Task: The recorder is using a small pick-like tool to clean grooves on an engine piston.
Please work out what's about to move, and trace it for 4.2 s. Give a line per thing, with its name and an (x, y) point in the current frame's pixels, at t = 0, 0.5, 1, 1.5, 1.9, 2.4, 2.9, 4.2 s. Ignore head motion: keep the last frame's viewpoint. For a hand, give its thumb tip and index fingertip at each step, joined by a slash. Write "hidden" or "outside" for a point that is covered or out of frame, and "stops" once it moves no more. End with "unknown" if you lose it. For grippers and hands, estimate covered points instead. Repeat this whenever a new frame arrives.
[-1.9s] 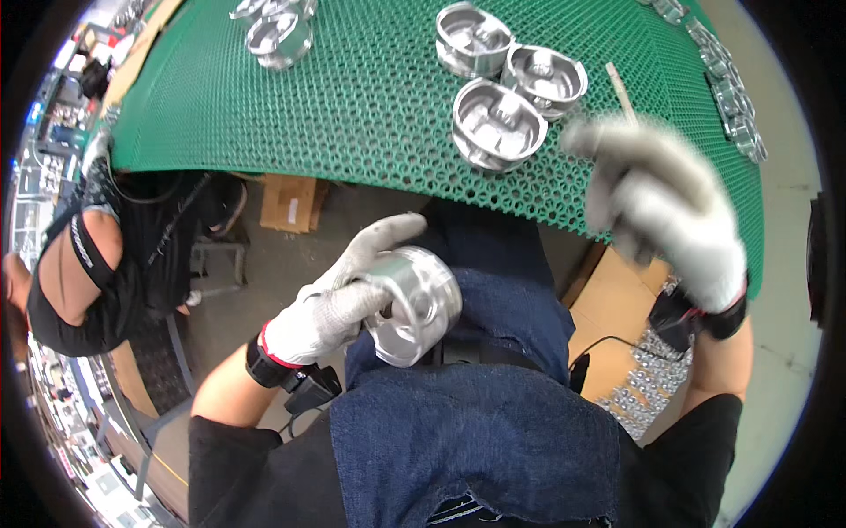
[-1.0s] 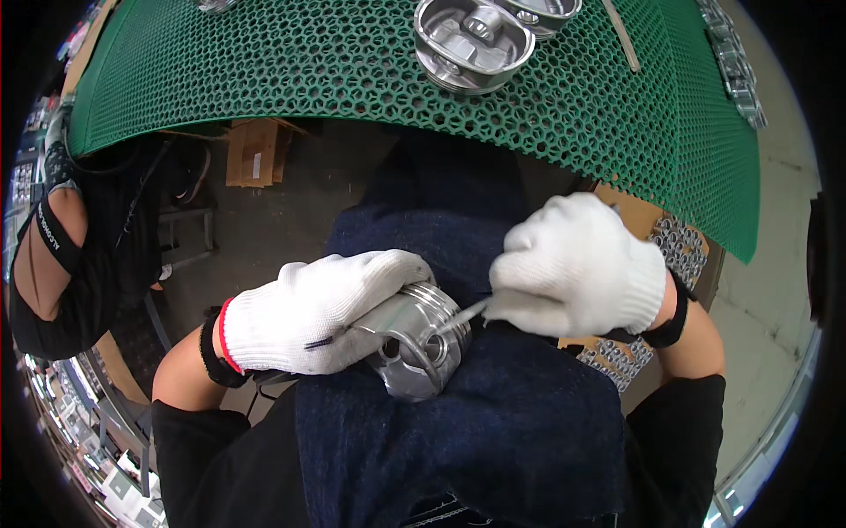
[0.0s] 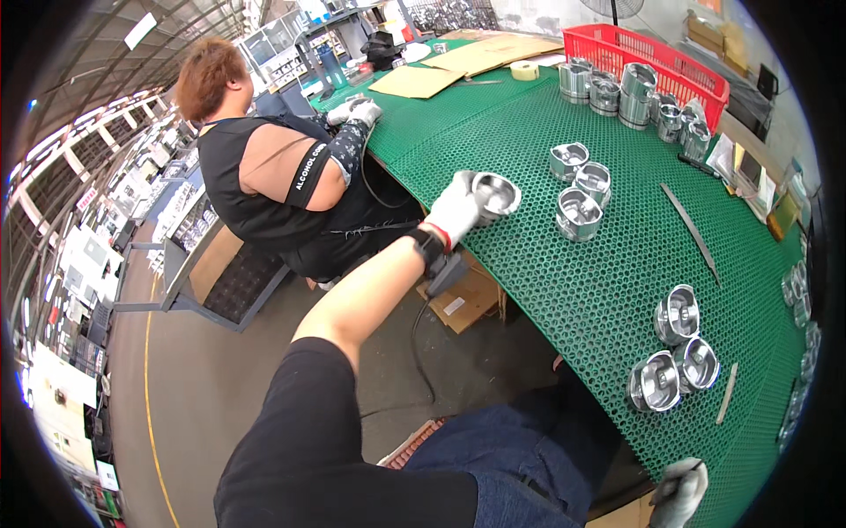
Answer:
silver engine piston: (493, 198) (472, 177) (472, 177) (472, 177) (472, 177) hidden hidden hidden
silver engine piston: (654, 383) (654, 383) (654, 383) (654, 383) (654, 383) (650, 394) (529, 475) (516, 279)
thin metal pick tool: (693, 469) (698, 464) (699, 468) (688, 480) (702, 466) (706, 455) (595, 494) (646, 484)
left hand: (490, 187)/(481, 180) (593, 236)/(600, 199) (580, 216)/(588, 188) (553, 180)/(567, 149) (619, 356)/(641, 329) (661, 387)/(685, 393) (528, 459)/(563, 443) (509, 267)/(514, 253)
right hand: (693, 469)/(671, 469) (707, 466)/(679, 472) (707, 471)/(676, 477) (706, 469)/(676, 478) (701, 466)/(673, 466) (697, 460)/(673, 456) (601, 501)/(608, 497) (643, 488)/(636, 487)

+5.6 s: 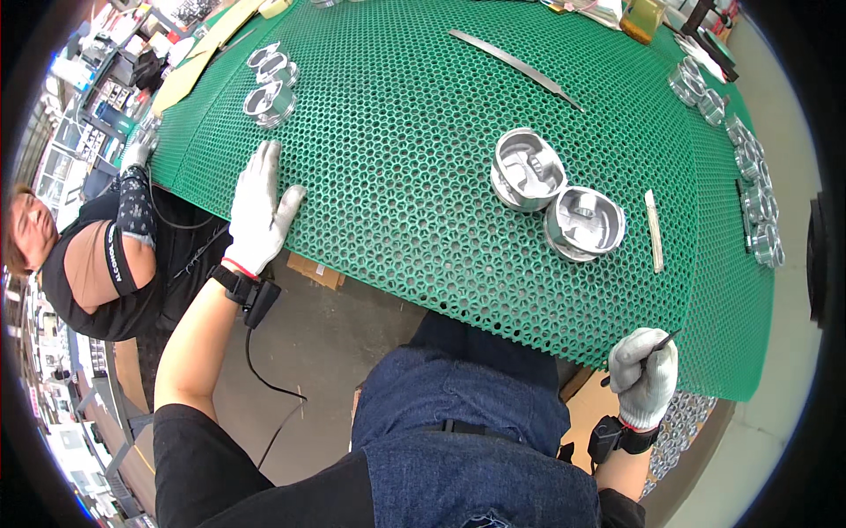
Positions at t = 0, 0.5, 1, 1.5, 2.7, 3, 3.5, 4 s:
silver engine piston: (527, 169) (527, 169) (470, 172) (444, 448) (435, 425) (370, 408) (315, 439) (318, 440)
thin metal pick tool: (657, 348) (656, 341) (657, 344) (504, 436) (495, 440) (665, 221) (658, 229) (685, 249)
flat snap-off blade strip: (654, 231) (654, 231) (654, 231) (654, 231) (654, 231) (654, 231) (652, 213) (658, 232)
left hand: (292, 189)/(276, 144) (511, 156)/(557, 120) (447, 182)/(473, 140) (400, 428)/(454, 407) (411, 403)/(436, 379) (366, 395)/(364, 279) (361, 377)/(323, 318) (368, 368)/(323, 308)
right hand: (666, 357)/(622, 358) (656, 351)/(615, 349) (654, 355)/(614, 351) (521, 440)/(544, 428) (516, 456)/(517, 436) (653, 244)/(671, 215) (655, 240)/(662, 228) (676, 254)/(676, 240)

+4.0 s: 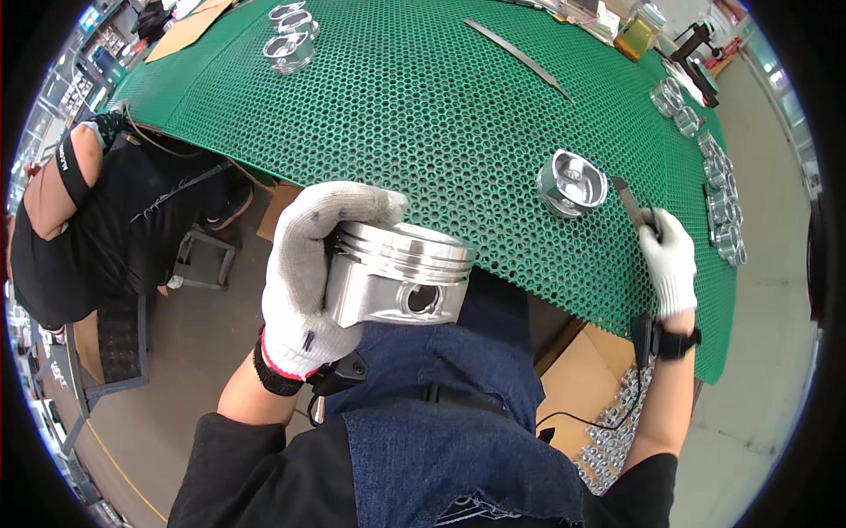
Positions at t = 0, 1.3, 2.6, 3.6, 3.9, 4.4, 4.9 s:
silver engine piston: (402, 275) (222, 100) (132, 64) hidden hidden hidden hidden
silver engine piston: (571, 183) (571, 183) (545, 188) (405, 161) (415, 165) (411, 166) (408, 168)
thin metal pick tool: (654, 222) (658, 359) (598, 268) (608, 268) (605, 271) (598, 272) (593, 274)
flat snap-off blade strip: (631, 205) (651, 198) stops
left hand: (393, 273)/(366, 196) (216, 92)/(218, 93) (545, 184)/(554, 161) (399, 152)/(404, 127) (402, 159)/(407, 134) (398, 162)/(399, 133) (402, 170)/(399, 138)
right hand: (647, 225)/(646, 214) (703, 417)/(688, 404) (599, 273)/(586, 248) (611, 268)/(603, 236) (616, 266)/(603, 238) (606, 272)/(596, 246) (598, 275)/(585, 250)

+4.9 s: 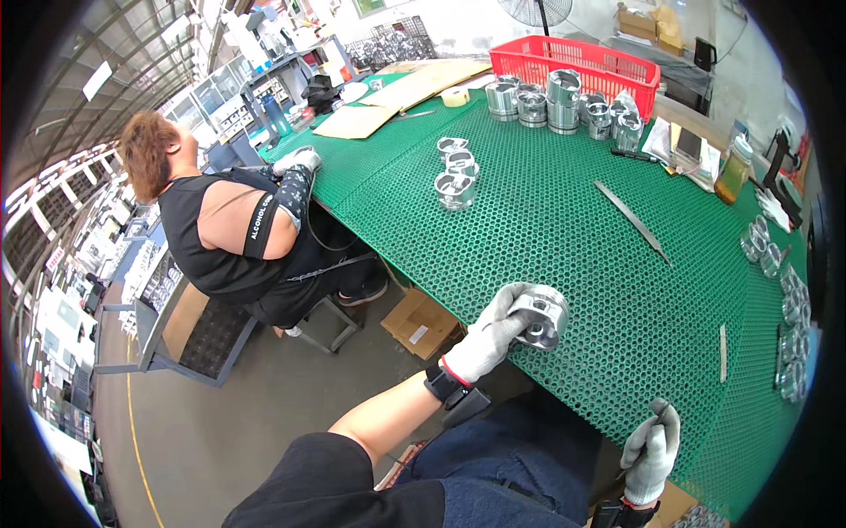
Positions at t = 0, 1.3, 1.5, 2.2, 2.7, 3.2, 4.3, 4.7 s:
silver engine piston: (538, 317) (541, 462) (516, 496) (514, 498) (543, 480) (508, 503) (423, 206) (423, 206)
thin metal pick tool: (657, 422) (586, 480) (569, 491) (536, 522) (543, 504) (550, 484) (661, 388) (662, 385)
left hand: (533, 317)/(536, 290) (539, 471)/(561, 445) (504, 479)/(539, 467) (488, 483)/(536, 469) (537, 480)/(560, 444) (500, 487)/(527, 478) (417, 207)/(398, 198) (487, 125)/(462, 67)
right hand: (660, 423)/(657, 401) (602, 490)/(587, 490) (579, 495)/(594, 489) (544, 525)/(570, 522) (538, 497)/(564, 436) (557, 491)/(573, 487) (657, 396)/(666, 403) (659, 397)/(668, 403)

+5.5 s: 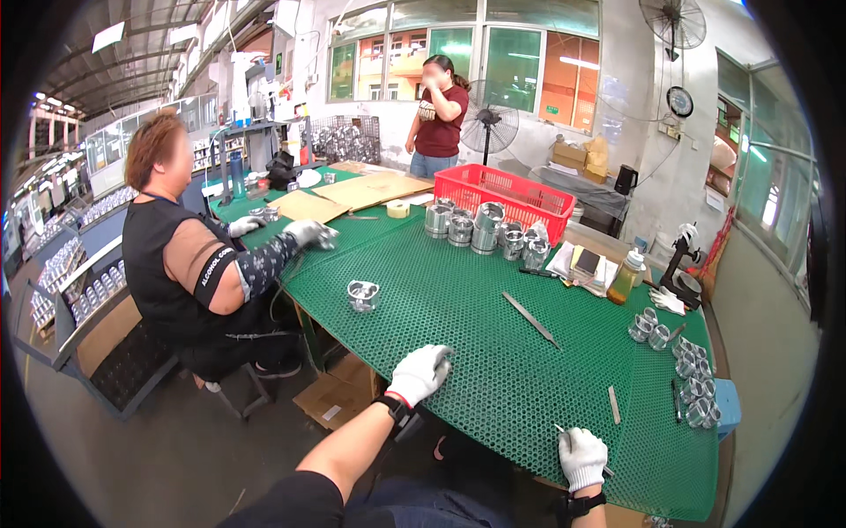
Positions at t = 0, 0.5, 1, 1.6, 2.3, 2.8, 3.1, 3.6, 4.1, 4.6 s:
left hand: (445, 363)/(446, 350) (445, 364)/(449, 351) (444, 365)/(446, 353) (525, 279)/(530, 239) (429, 441)/(442, 418) (441, 441)/(457, 425) (484, 401)/(498, 386) (477, 403)/(492, 391) (484, 404)/(497, 390) (494, 407)/(506, 392)

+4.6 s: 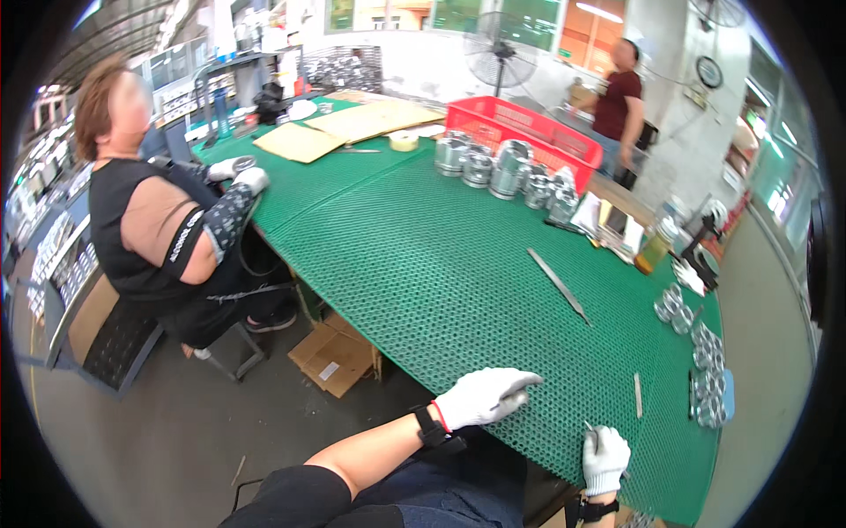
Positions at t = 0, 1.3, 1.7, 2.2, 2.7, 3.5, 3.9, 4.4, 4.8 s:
left hand: (524, 396)/(537, 378) (527, 399)/(541, 380) (527, 398)/(542, 379) (520, 395)/(533, 378) (522, 393)/(536, 375) (521, 391)/(532, 375) (504, 374)/(522, 360) (489, 380)/(508, 369) (506, 396)/(517, 382)
right hand: (589, 434)/(595, 434) (592, 438)/(597, 438) (589, 438)/(596, 439) (584, 438)/(592, 438) (586, 433)/(593, 440) (584, 432)/(592, 435) (610, 428)/(615, 427) (715, 413)/(719, 405) (711, 403)/(710, 385)

